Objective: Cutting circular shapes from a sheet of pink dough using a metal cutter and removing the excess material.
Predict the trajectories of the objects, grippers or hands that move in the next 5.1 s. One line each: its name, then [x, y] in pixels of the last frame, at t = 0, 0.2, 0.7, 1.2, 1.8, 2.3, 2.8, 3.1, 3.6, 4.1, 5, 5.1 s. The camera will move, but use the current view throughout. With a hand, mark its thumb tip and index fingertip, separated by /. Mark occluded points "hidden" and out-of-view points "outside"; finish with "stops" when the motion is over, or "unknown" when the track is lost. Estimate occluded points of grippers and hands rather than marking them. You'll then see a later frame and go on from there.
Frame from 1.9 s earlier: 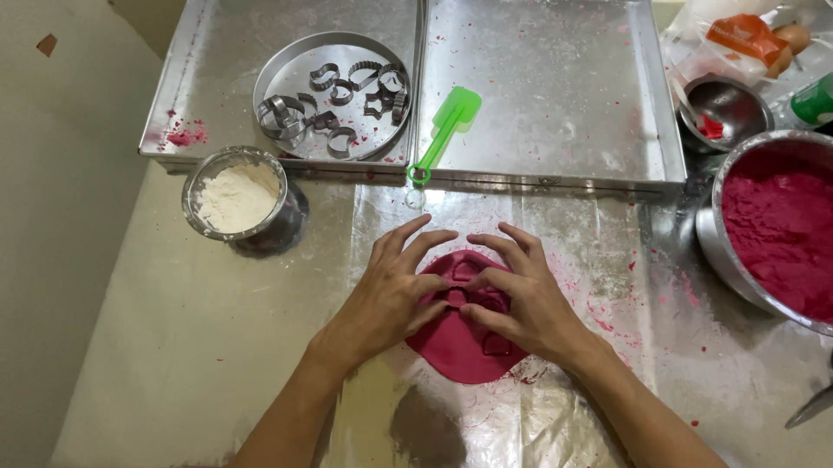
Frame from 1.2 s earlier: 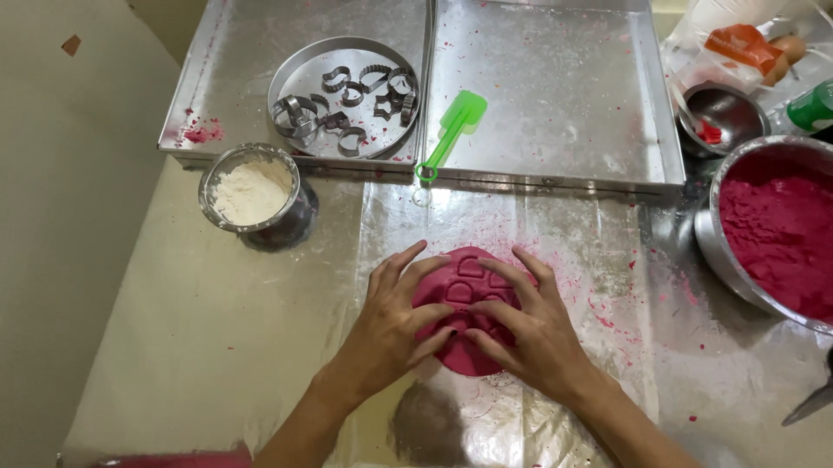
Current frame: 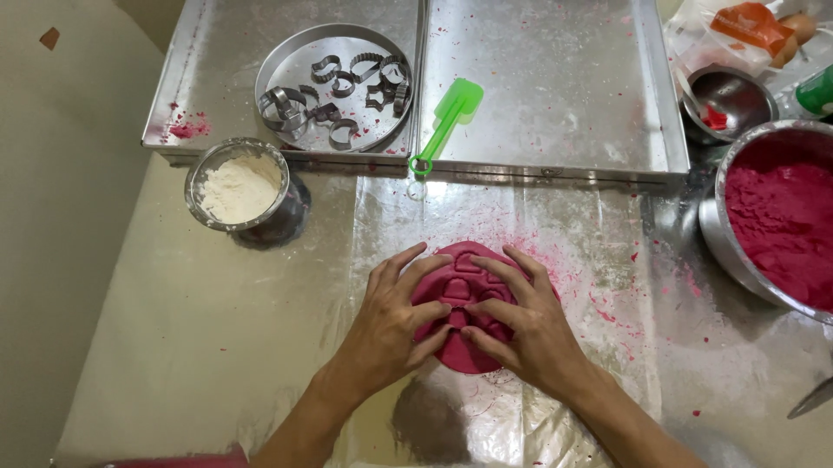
small half-round metal cutter: [457, 317] [457, 318] [457, 318] [467, 344] [465, 353] [465, 351] [464, 351] [466, 352] [465, 336] [419, 295] [436, 266] [435, 265]
left hand: [452, 326]/[449, 315] [456, 323]/[449, 314] [456, 325]/[450, 312] [468, 354]/[463, 334] [467, 360]/[461, 347] [463, 362]/[455, 350] [467, 355]/[446, 351] [468, 354]/[450, 351] [471, 350]/[462, 321] [416, 301]/[409, 292] [430, 274]/[420, 258] [429, 273]/[420, 259]
right hand: [465, 331]/[468, 309] [464, 332]/[466, 306] [462, 326]/[465, 307] [468, 361]/[476, 331] [466, 367]/[482, 344] [468, 363]/[480, 348] [465, 361]/[479, 348] [467, 362]/[480, 349] [469, 353]/[475, 321] [431, 304]/[430, 280] [454, 274]/[449, 253] [452, 272]/[448, 254]

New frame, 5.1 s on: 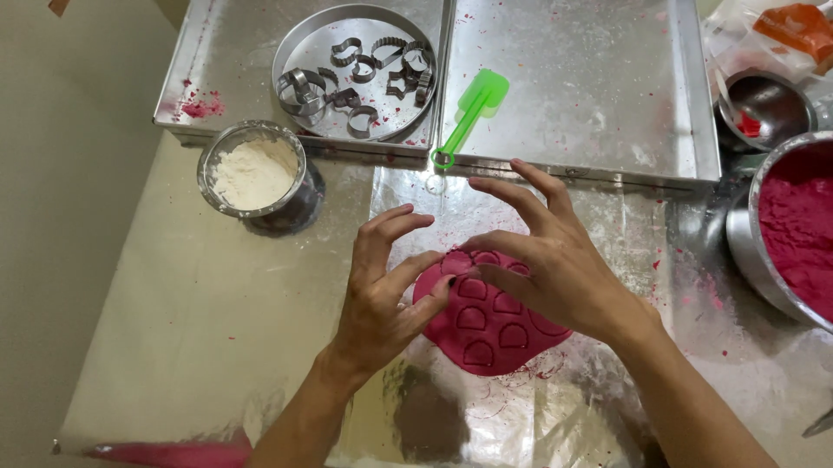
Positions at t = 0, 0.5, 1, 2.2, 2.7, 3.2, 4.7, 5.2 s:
small half-round metal cutter: [457, 264] [456, 267] [442, 290] [439, 295] [440, 296] [442, 296] [393, 116] [393, 116]
left hand: [451, 271]/[443, 257] [451, 276]/[443, 259] [439, 298]/[437, 282] [437, 306]/[434, 294] [437, 305]/[433, 295] [437, 307]/[433, 295] [422, 293]/[444, 270] [418, 286]/[434, 260]
right hand: [473, 272]/[471, 253] [472, 275]/[470, 255] [454, 299]/[455, 278] [451, 304]/[452, 285] [451, 303]/[450, 285] [447, 306]/[453, 284] [450, 276]/[439, 261] [446, 274]/[443, 267]

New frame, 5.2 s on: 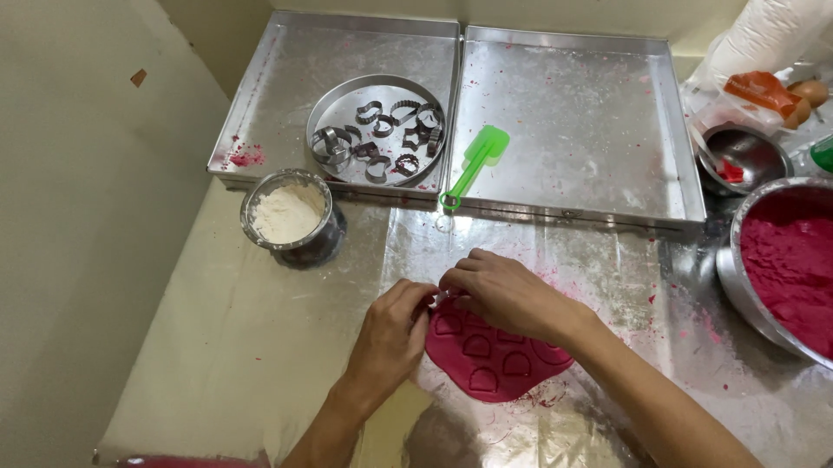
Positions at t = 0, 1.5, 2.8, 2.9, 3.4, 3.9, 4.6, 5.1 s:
pink dough sheet and its trimmings: [496, 342] [515, 338] [510, 336] [510, 335] [516, 336] [537, 336] [572, 284] [581, 274]
left hand: [426, 311]/[441, 288] [442, 353]/[440, 320] [440, 352]/[442, 332] [446, 356]/[441, 337] [454, 345]/[459, 327] [505, 308]/[512, 296] [508, 322]/[530, 298] [500, 329]/[513, 330]
right hand: [452, 301]/[450, 295] [519, 270]/[515, 269] [514, 293]/[511, 290] [514, 287]/[513, 290] [523, 280]/[513, 278] [524, 275]/[530, 288] [536, 302]/[562, 311] [556, 293]/[563, 293]

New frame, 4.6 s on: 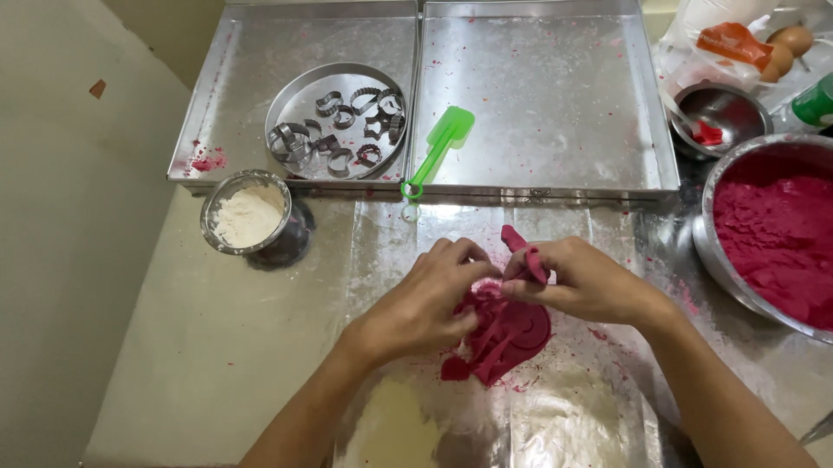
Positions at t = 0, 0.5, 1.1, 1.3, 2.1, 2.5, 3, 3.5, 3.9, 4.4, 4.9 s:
pink dough sheet and its trimmings: [523, 273] [528, 263] [591, 239] [607, 223] [594, 235] stops
left hand: [471, 314]/[494, 287] [469, 320]/[482, 321] [464, 299]/[462, 305] [464, 299]/[459, 308] [477, 306]/[492, 303] [517, 318]/[535, 313] [532, 277]/[550, 266] [577, 292]/[589, 244] [502, 349]/[500, 336] [506, 337]/[498, 338] [577, 268]/[596, 254]
right hand: [499, 292]/[526, 298] [520, 280]/[528, 280] [586, 248]/[588, 256] [603, 217]/[594, 216] [513, 309]/[524, 300] [539, 305]/[530, 303] [532, 295]/[525, 297] [538, 308]/[551, 316] [583, 273]/[574, 270] [602, 267]/[598, 234] [573, 275]/[566, 251]

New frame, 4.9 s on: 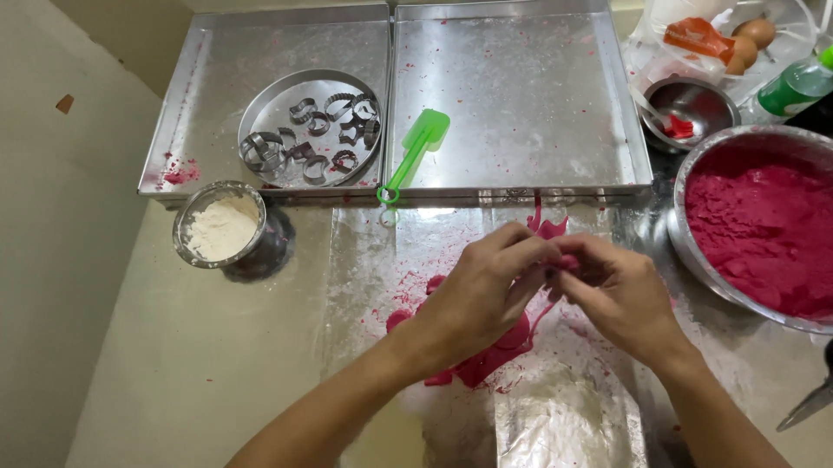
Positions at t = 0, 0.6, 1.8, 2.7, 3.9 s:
left hand: [550, 272]/[568, 257] [469, 319]/[475, 314] [474, 335]/[472, 334] [487, 384]/[477, 390] [509, 278]/[501, 287]
right hand: [550, 278]/[542, 254] [516, 375]/[531, 355] [498, 371]/[511, 354] [491, 359]/[503, 357] [511, 291]/[504, 270]

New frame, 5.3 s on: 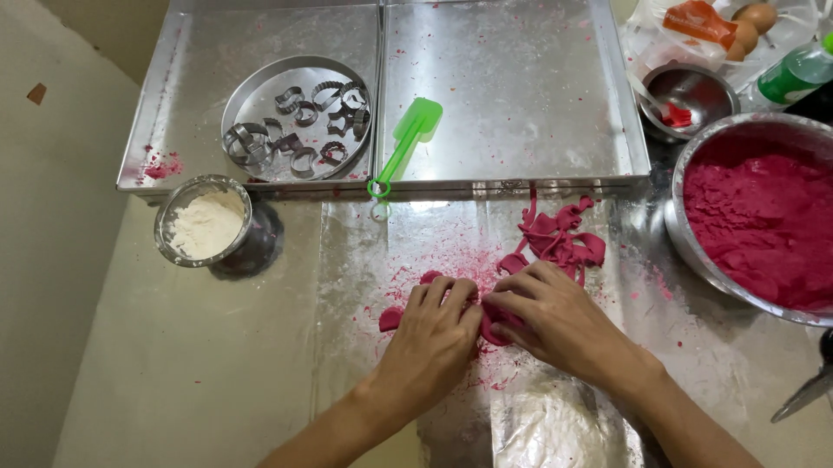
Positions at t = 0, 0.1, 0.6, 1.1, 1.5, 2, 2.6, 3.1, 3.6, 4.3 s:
green plastic spatula: [406, 142] [406, 142] [406, 142] [406, 142] [406, 142] [406, 142] [405, 143] [326, 227] [310, 269] [310, 269]
left hand: [472, 327]/[474, 314] [463, 326]/[473, 317] [462, 325]/[476, 319] [544, 259]/[548, 241] [482, 314]/[487, 304] [470, 321]/[491, 301] [392, 191]/[395, 179] [284, 276]/[286, 265] [368, 323]/[371, 298] [483, 320]/[488, 304]
right hand: [491, 325]/[484, 300] [490, 325]/[484, 299] [496, 318]/[484, 299] [584, 242]/[580, 232] [517, 321]/[505, 289] [512, 320]/[507, 299] [510, 313]/[508, 294] [509, 319]/[499, 294] [509, 315]/[506, 307] [514, 318]/[516, 311]

